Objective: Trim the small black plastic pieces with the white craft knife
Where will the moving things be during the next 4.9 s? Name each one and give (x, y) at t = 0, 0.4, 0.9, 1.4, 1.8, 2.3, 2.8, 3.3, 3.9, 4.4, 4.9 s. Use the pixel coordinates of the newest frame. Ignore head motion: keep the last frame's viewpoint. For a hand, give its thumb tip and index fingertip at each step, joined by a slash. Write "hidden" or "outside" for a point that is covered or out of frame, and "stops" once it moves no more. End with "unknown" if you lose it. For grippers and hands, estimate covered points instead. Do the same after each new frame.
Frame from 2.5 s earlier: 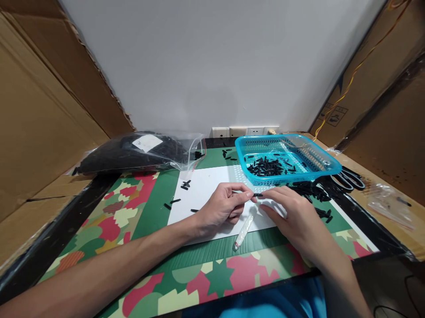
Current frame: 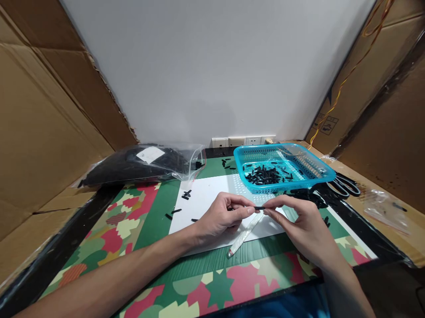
small black plastic piece: hidden hidden hidden hidden (255, 206) (258, 207) (255, 207) (265, 204) hidden hidden hidden
small black plastic piece: hidden hidden hidden hidden hidden hidden hidden hidden hidden (242, 216) (258, 202)
left hand: (259, 209)/(258, 213) (252, 198)/(258, 212) (238, 186)/(251, 206) (247, 192)/(246, 211) (253, 201)/(251, 219) (256, 205)/(251, 221) (252, 201)/(250, 219) (249, 199)/(250, 217) (247, 189)/(251, 213) (249, 191)/(253, 213) (252, 202)/(254, 214)
right hand: (266, 207)/(264, 213) (273, 203)/(270, 207) (249, 204)/(248, 203) (242, 215)/(235, 219) (260, 204)/(258, 209) (260, 207)/(258, 207) (259, 209)/(259, 210) (274, 204)/(272, 206) (241, 223)/(234, 225) (252, 214)/(245, 219) (271, 205)/(264, 204)

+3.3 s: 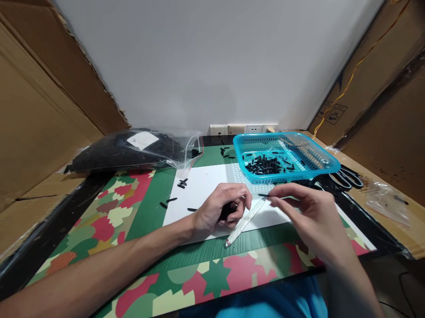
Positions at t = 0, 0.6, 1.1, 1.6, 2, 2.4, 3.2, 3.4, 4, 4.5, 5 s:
small black plastic piece: hidden hidden (239, 207) (257, 193) (255, 196) (256, 199) (258, 201) (259, 201) (257, 205) (260, 204) (258, 201)
left hand: (248, 189)/(248, 208) (246, 179)/(249, 204) (248, 181)/(250, 204) (251, 193)/(252, 205) (250, 197)/(256, 207) (254, 200)/(254, 208) (257, 204)/(254, 212) (257, 203)/(253, 211) (257, 205)/(252, 211) (258, 206)/(256, 212) (256, 203)/(253, 209)
right hand: (274, 195)/(271, 197) (238, 214)/(230, 216) (249, 205)/(242, 210) (271, 196)/(264, 195) (266, 198)/(265, 192) (262, 199)/(260, 195) (262, 201)/(260, 204) (261, 203)/(260, 204) (258, 206)/(259, 211) (265, 198)/(260, 205) (262, 202)/(259, 206)

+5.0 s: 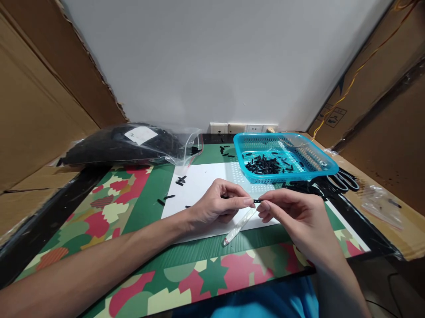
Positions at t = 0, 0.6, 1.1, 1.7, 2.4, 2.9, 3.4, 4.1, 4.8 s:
left hand: (256, 203)/(252, 209) (256, 203)/(252, 210) (255, 203)/(252, 211) (255, 199)/(253, 212) (256, 200)/(257, 214) (253, 196)/(254, 212) (243, 177)/(252, 202) (252, 187)/(250, 203) (256, 193)/(248, 205)
right hand: (262, 202)/(258, 206) (262, 202)/(258, 208) (261, 203)/(257, 210) (261, 199)/(258, 215) (261, 195)/(259, 214) (265, 194)/(263, 212) (254, 188)/(250, 185) (256, 199)/(253, 205) (263, 199)/(261, 200)

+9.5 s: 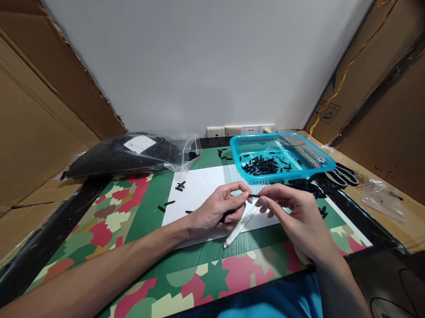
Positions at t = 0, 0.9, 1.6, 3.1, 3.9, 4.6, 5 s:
small black plastic piece: (254, 196) (254, 196) (254, 196) (254, 200) (255, 201) (252, 202) (256, 206)
handful of black plastic pieces: (228, 215) (227, 215) (227, 214) (229, 216) (229, 216) (225, 220) (225, 228)
left hand: (250, 193)/(248, 200) (250, 194)/(248, 200) (249, 194)/(249, 198) (251, 195)/(248, 201) (250, 196)/(248, 201) (250, 199)/(249, 202) (251, 203)/(250, 208)
right hand: (260, 197)/(256, 201) (259, 199)/(257, 204) (260, 198)/(258, 202) (262, 204)/(259, 209) (259, 209)/(267, 207) (258, 208)/(257, 210) (261, 212)/(265, 212)

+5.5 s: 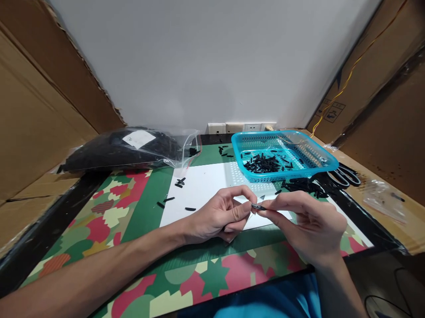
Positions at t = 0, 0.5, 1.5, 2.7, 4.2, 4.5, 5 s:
left hand: (255, 204)/(254, 208) (255, 203)/(254, 208) (257, 206)/(254, 213) (253, 204)/(252, 211) (244, 181)/(251, 212) (245, 182)/(250, 212) (252, 196)/(247, 219)
right hand: (263, 211)/(269, 210) (266, 211)/(259, 214) (267, 218)/(280, 207) (266, 214)/(268, 213) (238, 217)/(230, 219) (242, 211)/(235, 221) (266, 198)/(261, 205)

